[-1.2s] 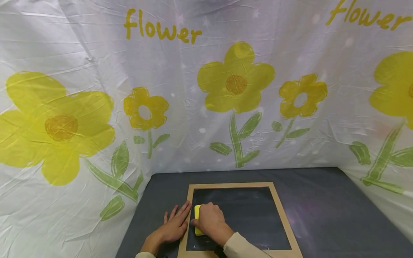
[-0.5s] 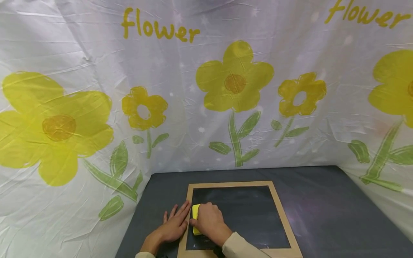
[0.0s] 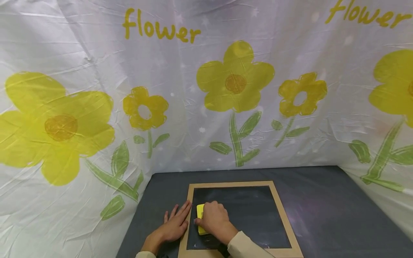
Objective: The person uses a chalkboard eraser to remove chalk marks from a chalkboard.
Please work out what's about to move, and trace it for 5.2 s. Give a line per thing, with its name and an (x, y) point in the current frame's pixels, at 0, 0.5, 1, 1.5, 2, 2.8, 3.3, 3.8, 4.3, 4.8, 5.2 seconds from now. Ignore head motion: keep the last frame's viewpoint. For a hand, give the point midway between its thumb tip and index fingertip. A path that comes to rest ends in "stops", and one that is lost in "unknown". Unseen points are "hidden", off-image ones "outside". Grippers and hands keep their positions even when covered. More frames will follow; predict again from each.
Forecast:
yellow chalkboard eraser: (204, 219) (212, 219) (222, 219) (233, 218) (246, 217) (268, 216) (275, 216) (275, 216) (274, 217) (273, 217) (270, 216)
right hand: (197, 216) (205, 216) (215, 215) (227, 215) (240, 214) (262, 214) (269, 214) (269, 214) (268, 214) (267, 214) (263, 215)

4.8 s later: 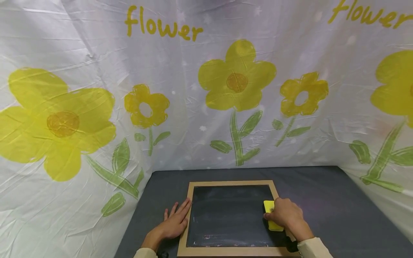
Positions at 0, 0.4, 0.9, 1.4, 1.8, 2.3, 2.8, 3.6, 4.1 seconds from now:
yellow chalkboard eraser: (273, 216) (269, 215) (263, 215) (251, 215) (241, 215) (229, 216) (216, 218) (204, 220) (210, 212)
right hand: (266, 213) (262, 214) (256, 212) (244, 212) (234, 213) (222, 214) (209, 215) (197, 216) (204, 209)

